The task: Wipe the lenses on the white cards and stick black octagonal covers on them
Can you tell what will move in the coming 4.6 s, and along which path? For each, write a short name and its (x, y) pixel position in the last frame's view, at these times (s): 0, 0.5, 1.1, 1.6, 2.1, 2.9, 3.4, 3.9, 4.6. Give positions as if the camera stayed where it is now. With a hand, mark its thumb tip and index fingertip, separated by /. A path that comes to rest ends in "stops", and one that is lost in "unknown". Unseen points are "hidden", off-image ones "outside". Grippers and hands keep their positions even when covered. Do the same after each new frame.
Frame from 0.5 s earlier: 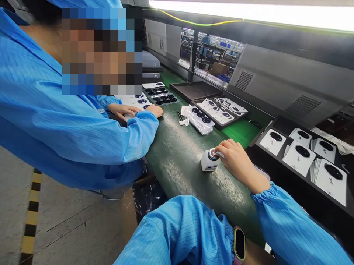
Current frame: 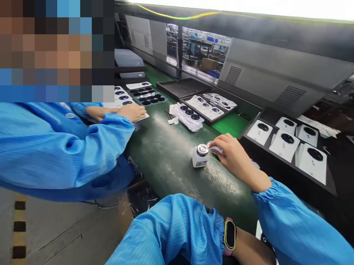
white wiping cloth: (216, 149) outside outside outside outside outside outside outside outside
right hand: (213, 150)/(208, 150) outside outside outside outside outside unknown

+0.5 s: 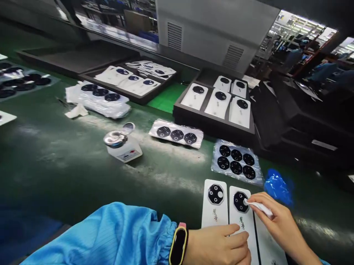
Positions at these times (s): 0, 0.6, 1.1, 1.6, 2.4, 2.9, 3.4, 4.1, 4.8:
white wiping cloth: (261, 208) (246, 205) (247, 208) (265, 201) (290, 191) (276, 199) (261, 208) (247, 208) (293, 193)
left hand: (243, 261)/(243, 249) (254, 247)/(257, 241) stops
right hand: (250, 198)/(246, 202) (249, 201)/(237, 200) (248, 203)/(236, 200) (251, 199)/(238, 199) (287, 187)/(278, 180) unknown

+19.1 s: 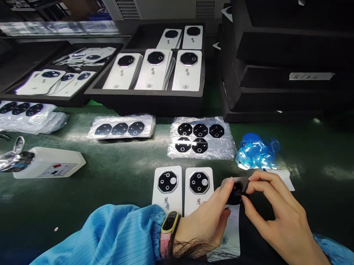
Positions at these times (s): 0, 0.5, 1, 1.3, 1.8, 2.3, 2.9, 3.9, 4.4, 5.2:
white card with octagonal lens: (228, 222) (228, 221) (225, 215) (226, 218) (229, 223) stops
black octagonal cover: (235, 193) (236, 195) (237, 204) (239, 193) (237, 195) stops
left hand: (223, 212)/(232, 177) (226, 216)/(232, 173) (225, 206)/(221, 163) (227, 211)/(226, 166) (230, 212)/(233, 172) (231, 212)/(232, 172) (231, 210)/(232, 173) (233, 209)/(234, 181) (230, 209)/(233, 180) (229, 210)/(233, 180)
right hand: (248, 191)/(245, 193) (247, 188)/(240, 194) (249, 194)/(244, 203) (249, 186)/(246, 188) (242, 184)/(237, 184) (242, 185)/(236, 186) (244, 182)/(239, 189) (247, 187)/(238, 189) (247, 186)/(237, 190) (251, 189)/(238, 192)

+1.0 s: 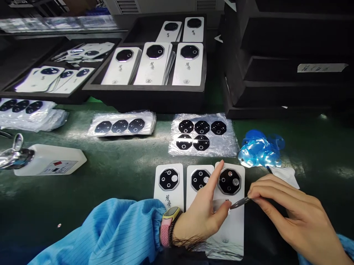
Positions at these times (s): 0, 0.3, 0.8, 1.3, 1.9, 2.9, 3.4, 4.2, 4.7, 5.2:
white card with octagonal lens: (228, 213) (230, 217) (232, 222) stops
black octagonal cover: (241, 202) (244, 192) (240, 194) (240, 194) (239, 193) (239, 194) (238, 194) (238, 195) stops
left hand: (228, 204)/(224, 161) (230, 210)/(229, 164) (233, 211)/(236, 170) (234, 211)/(236, 170) (234, 209)/(235, 171) (236, 207)/(237, 179) (234, 208)/(237, 178) (232, 209)/(236, 178) (232, 211)/(233, 174) (231, 202)/(227, 168)
right hand: (254, 193)/(248, 202) (254, 184)/(251, 187) (246, 182)/(240, 182) (246, 183)/(240, 184) (248, 180)/(242, 187) (251, 185)/(242, 188) (251, 184)/(241, 188) (256, 187)/(242, 190) (254, 192)/(238, 189) (244, 187)/(239, 193)

